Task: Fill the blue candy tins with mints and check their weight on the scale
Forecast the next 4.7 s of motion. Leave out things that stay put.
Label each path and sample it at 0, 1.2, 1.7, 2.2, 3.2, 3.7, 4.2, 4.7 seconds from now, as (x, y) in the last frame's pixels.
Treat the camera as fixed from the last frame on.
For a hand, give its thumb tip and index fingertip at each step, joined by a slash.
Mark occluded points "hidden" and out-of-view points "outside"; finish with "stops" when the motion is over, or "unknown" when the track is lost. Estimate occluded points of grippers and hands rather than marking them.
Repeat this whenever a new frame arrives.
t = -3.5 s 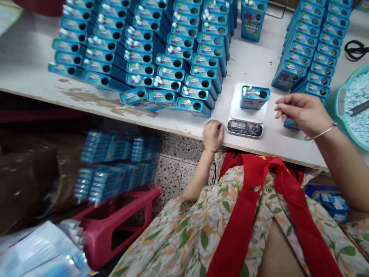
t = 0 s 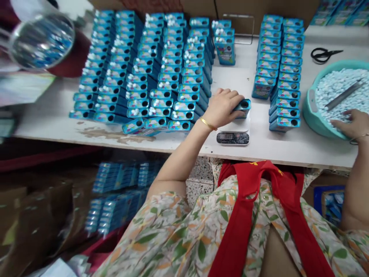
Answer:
blue candy tin: (241, 109) (263, 93) stops
blue candy tin: (225, 52) (228, 72) (234, 108) stops
left hand: (247, 112)/(246, 100) (236, 69)/(229, 73) (238, 105)/(232, 100) (209, 137)/(209, 137) (209, 138)/(210, 137) (209, 137)/(210, 138) (211, 132)/(209, 128) (240, 118)/(234, 104)

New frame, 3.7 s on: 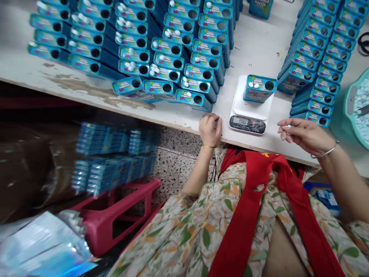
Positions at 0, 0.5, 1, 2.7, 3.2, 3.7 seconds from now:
left hand: (220, 119)/(220, 120) (225, 115)/(224, 109) (266, 105)/(262, 86) (222, 119)/(219, 113) (223, 120)/(221, 115) (223, 119)/(222, 116)
right hand: (282, 128)/(279, 125) (271, 137)/(269, 136) (273, 105)/(273, 104) unknown

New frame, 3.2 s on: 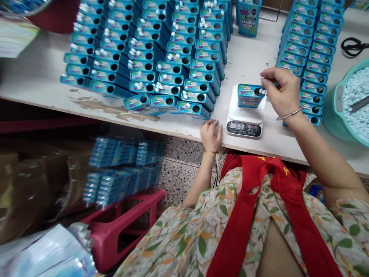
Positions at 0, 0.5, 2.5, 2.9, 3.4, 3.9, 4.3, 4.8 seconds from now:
blue candy tin: (251, 95) (251, 95) (251, 95) (251, 95) (251, 95) (253, 97) (283, 95) (282, 95)
left hand: (221, 126)/(219, 122) (220, 125)/(219, 123) (221, 124)/(220, 120) (221, 124)/(220, 121) (220, 124)/(220, 122) (256, 106)/(254, 85) (283, 101)/(287, 90) (265, 22)/(258, 13)
right hand: (258, 78)/(259, 77) (258, 77)/(257, 76) (314, 100)/(313, 101) (269, 102)/(271, 105) (272, 135)/(277, 141) (270, 135)/(274, 140) (269, 135)/(272, 141) (258, 131)/(259, 124)

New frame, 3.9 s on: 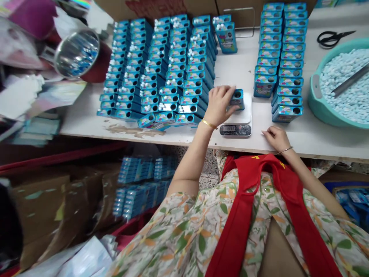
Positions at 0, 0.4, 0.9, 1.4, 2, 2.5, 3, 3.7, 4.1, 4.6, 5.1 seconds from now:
blue candy tin: (236, 99) (265, 92) stops
blue candy tin: (227, 38) (227, 38) (230, 40) (224, 57) (222, 97) stops
white digital scale: (237, 117) (237, 117) (236, 117) (226, 111) stops
left hand: (240, 107)/(235, 89) (266, 98)/(268, 87) (239, 37)/(233, 32) (232, 55)/(227, 60) (235, 154)/(235, 153) (231, 146)/(230, 143) (243, 152)/(244, 152) (244, 151)/(246, 152) (230, 121)/(232, 117) (212, 94)/(214, 97) (232, 104)/(233, 104)
right hand: (263, 132)/(268, 137) (262, 133)/(267, 138) (249, 130)/(252, 124) (234, 123)/(237, 119) (273, 136)/(275, 143) (267, 139)/(271, 143) (268, 141)/(270, 144) (261, 141)/(267, 145) (240, 127)/(240, 132) (241, 127)/(239, 133) (244, 116)/(237, 125)

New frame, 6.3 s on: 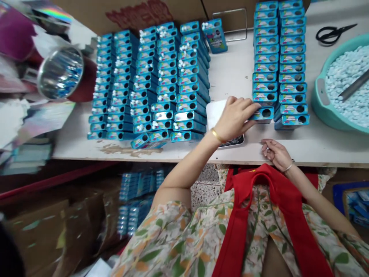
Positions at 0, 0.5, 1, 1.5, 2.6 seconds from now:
blue candy tin: (215, 36) (218, 35) (220, 60) (219, 110) (215, 111)
left hand: (255, 120)/(258, 108) (230, 43)/(222, 32) (224, 58)/(221, 59) (220, 111)/(218, 105) (222, 124)/(215, 105)
right hand: (265, 141)/(262, 142) (264, 139)/(261, 143) (263, 138)/(261, 143) (261, 140)/(262, 141) (208, 91)/(216, 98)

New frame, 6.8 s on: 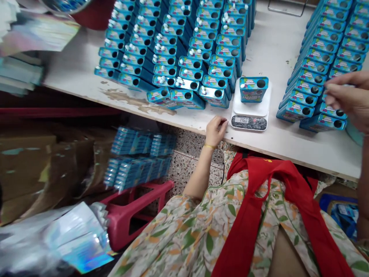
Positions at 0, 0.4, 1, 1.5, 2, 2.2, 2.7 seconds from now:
right hand: (328, 87)/(326, 85) (261, 81)/(260, 80) unknown

